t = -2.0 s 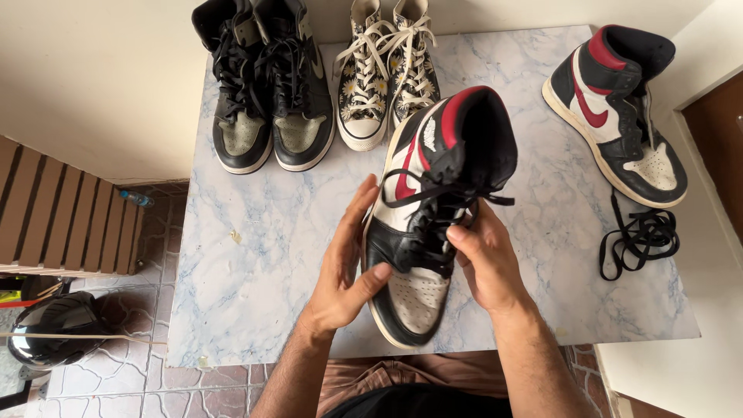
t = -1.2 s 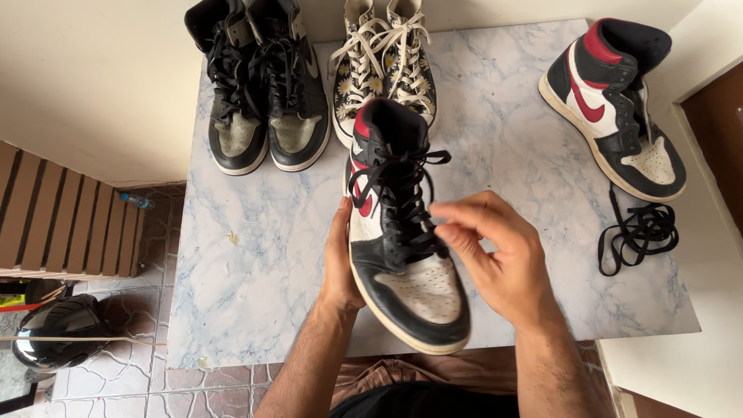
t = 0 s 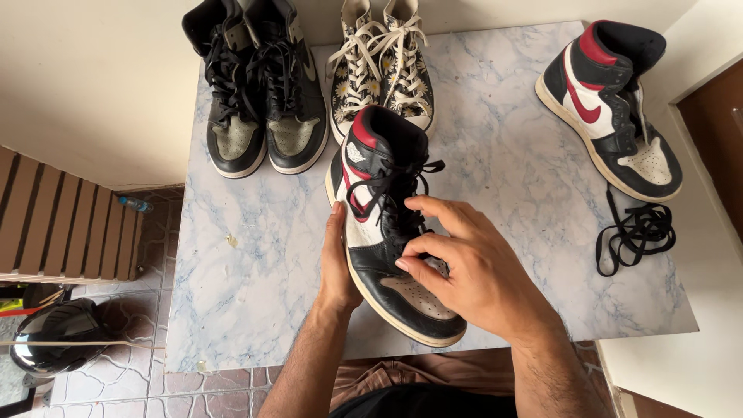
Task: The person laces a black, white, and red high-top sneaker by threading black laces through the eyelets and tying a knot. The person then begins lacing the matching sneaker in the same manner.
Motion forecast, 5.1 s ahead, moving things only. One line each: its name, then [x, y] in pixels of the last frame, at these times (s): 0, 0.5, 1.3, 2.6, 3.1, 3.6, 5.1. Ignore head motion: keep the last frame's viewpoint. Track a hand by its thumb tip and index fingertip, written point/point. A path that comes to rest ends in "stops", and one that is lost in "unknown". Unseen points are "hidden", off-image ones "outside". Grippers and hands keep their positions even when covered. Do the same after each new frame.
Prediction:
black, white and red high-top sneaker with tied laces: [391, 228] [396, 231] [363, 228] [343, 246] stops
black, white and red high-top sneaker with exposed tongue: [609, 114] [609, 114] [609, 114] [609, 114] [609, 114] [445, 158] [440, 244]
left hand: [336, 205]/[380, 197] [342, 205]/[384, 199] [332, 213]/[329, 187] [389, 234]/[380, 191] [417, 221]/[396, 182] [435, 200]/[423, 174] [424, 281]/[393, 238]
right hand: [401, 268]/[411, 255] [423, 247]/[432, 209] [375, 267]/[394, 204] [447, 231]/[470, 180] [477, 207]/[508, 164] [491, 185]/[502, 158] [443, 284]/[463, 243]

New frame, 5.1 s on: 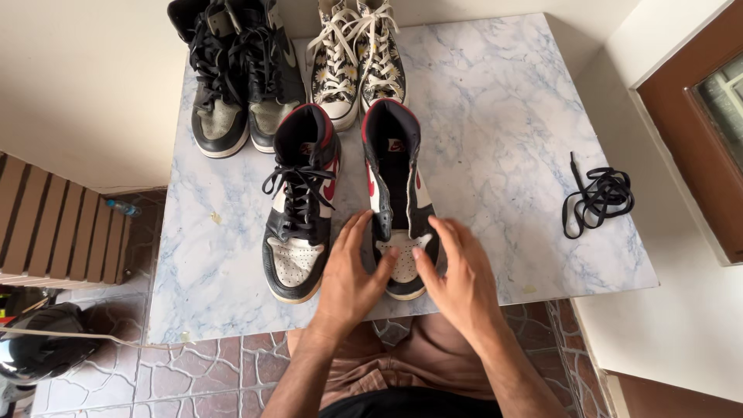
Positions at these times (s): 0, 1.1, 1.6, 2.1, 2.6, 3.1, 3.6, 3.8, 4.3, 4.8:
black, white and red high-top sneaker with exposed tongue: [398, 200] [402, 207] [399, 205] [403, 202] [400, 200] [408, 202] [397, 205] [399, 193] [412, 189] [410, 187]
black shoelace: [599, 197] [599, 197] [599, 197] [599, 197] [599, 197] [599, 197] [599, 197] [599, 197] [599, 197] [515, 203]
left hand: [395, 249]/[364, 210] [370, 229]/[363, 173] [366, 228]/[352, 159] [401, 166]/[402, 138] [383, 156]/[390, 144] [348, 154]/[351, 133] [380, 141]/[389, 126] [385, 125]/[390, 115] [399, 127]/[404, 119] [386, 180]/[386, 155]
right hand: [415, 254]/[434, 214] [445, 235]/[428, 184] [445, 231]/[453, 146] [413, 242]/[437, 189] [410, 238]/[432, 196] [422, 254]/[456, 194] [409, 251]/[422, 193] [415, 236]/[425, 185] [539, 187]/[557, 162] [481, 219]/[476, 207]

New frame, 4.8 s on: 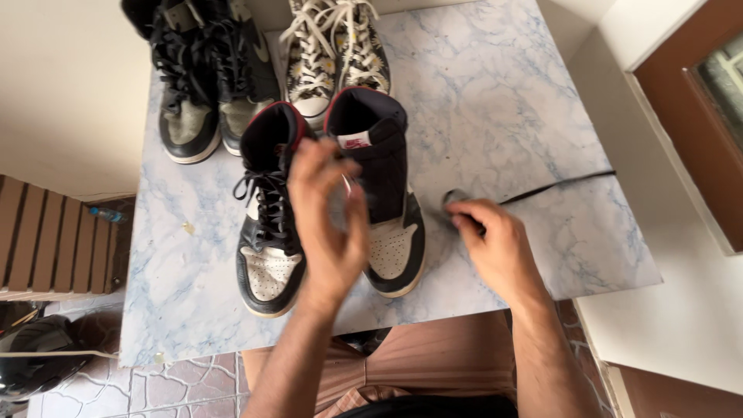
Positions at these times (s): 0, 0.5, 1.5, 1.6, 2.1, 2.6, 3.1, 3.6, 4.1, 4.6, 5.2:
black shoelace: [493, 206] [413, 279] [341, 266] [340, 269] [329, 265] [374, 310] [378, 310] [377, 307] [330, 269] stops
left hand: [355, 186]/[352, 160] [394, 257]/[393, 241] [411, 269]/[407, 240] [428, 270]/[420, 234] [399, 257]/[401, 240] [392, 235]/[392, 215] [389, 235]/[395, 214] [370, 230]/[370, 219] [404, 267]/[398, 260] [397, 262]/[376, 225] [391, 300]/[397, 262]
right hand: [462, 222]/[456, 209] [468, 227]/[459, 213] [467, 237]/[461, 237] [456, 242]/[452, 244] [425, 256]/[416, 244] [429, 226]/[428, 218] [418, 226]/[417, 214] [408, 238]/[408, 211] [422, 234]/[417, 211] [487, 209]/[480, 205] [461, 220]/[453, 199]

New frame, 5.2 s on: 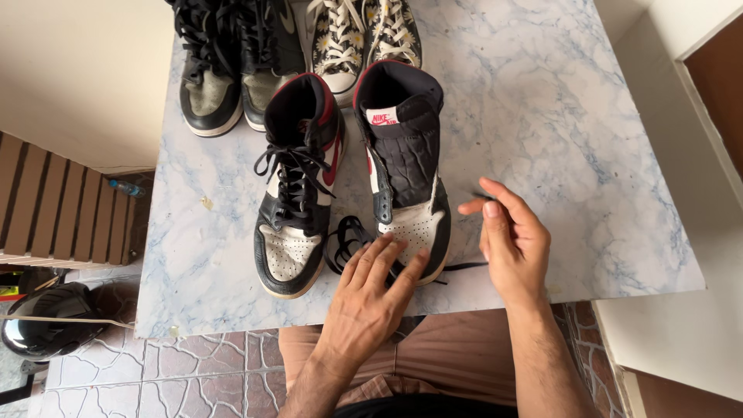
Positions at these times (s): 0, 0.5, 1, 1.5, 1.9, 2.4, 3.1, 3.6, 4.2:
black shoelace: [353, 244] [406, 307] [398, 277] [408, 284] [393, 270] [393, 269] [389, 272] [381, 257] [370, 244]
left hand: [411, 286]/[421, 247] [388, 311]/[376, 310] [369, 268]/[382, 255] [397, 288]/[402, 254] [394, 233]/[378, 214] [379, 224]/[377, 211] [375, 216]/[373, 212] [320, 212]/[331, 214] [338, 207]/[343, 214]
right hand: [491, 209]/[484, 186] [525, 209]/[513, 183] [575, 194]/[560, 185] [521, 226]/[511, 209] [425, 239]/[422, 223] [406, 229]/[408, 213] [394, 226]/[398, 212] [422, 244]/[416, 229] [388, 295]/[377, 272]

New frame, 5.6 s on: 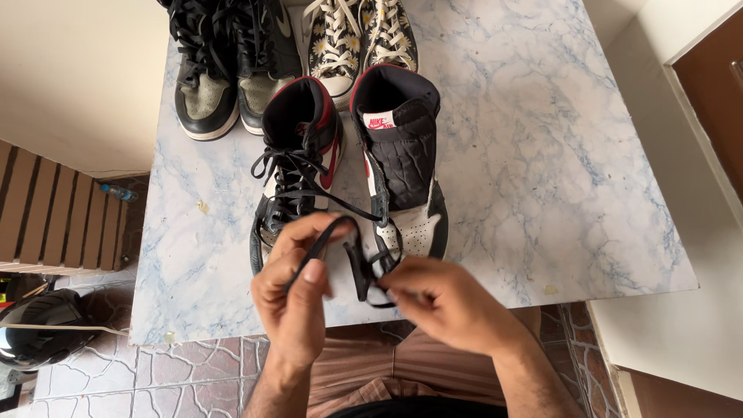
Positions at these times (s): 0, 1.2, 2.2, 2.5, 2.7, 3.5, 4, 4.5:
black shoelace: [362, 261] [380, 257] [329, 275] [327, 272] [327, 272] [451, 206] [461, 231] [459, 205]
left hand: [318, 261]/[328, 285] [414, 244]/[408, 218] [400, 228]/[413, 210] [407, 223]/[418, 207] [409, 225]/[418, 209] [430, 240]/[420, 188] [431, 243]/[418, 186] [410, 231]/[405, 183]
right hand: [394, 298]/[380, 291] [428, 245]/[419, 232] [441, 222]/[452, 201] [441, 223]/[451, 203] [441, 222]/[452, 202] [475, 201]/[463, 201] [485, 240]/[483, 222] [551, 200]/[557, 191]

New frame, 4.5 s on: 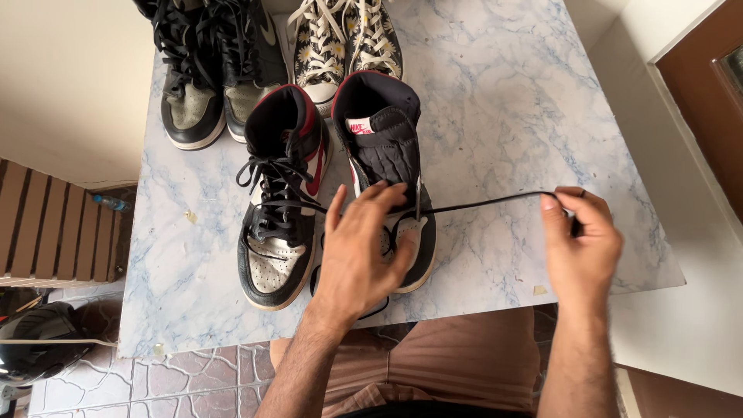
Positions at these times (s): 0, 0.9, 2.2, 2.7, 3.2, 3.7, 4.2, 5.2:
black, white and red high-top sneaker with exposed tongue: [385, 180] [380, 185] [380, 185] [385, 189] [397, 190] stops
black shoelace: [453, 208] [363, 241] [381, 238] [384, 236] [410, 229] [451, 212] [504, 231] [504, 231]
left hand: [402, 235]/[396, 188] [297, 212]/[310, 211] [348, 235]/[323, 220] [339, 231]/[340, 228] [279, 222]/[292, 218] [375, 244]/[368, 233] [379, 247]/[377, 232] [373, 237]/[363, 251]
right hand: [545, 200]/[551, 192] [514, 190]/[501, 191] [468, 220]/[470, 199] [450, 218]/[439, 220] [520, 196]/[506, 196] [495, 206]/[513, 187] [423, 244]/[414, 225] [403, 244]/[406, 228]

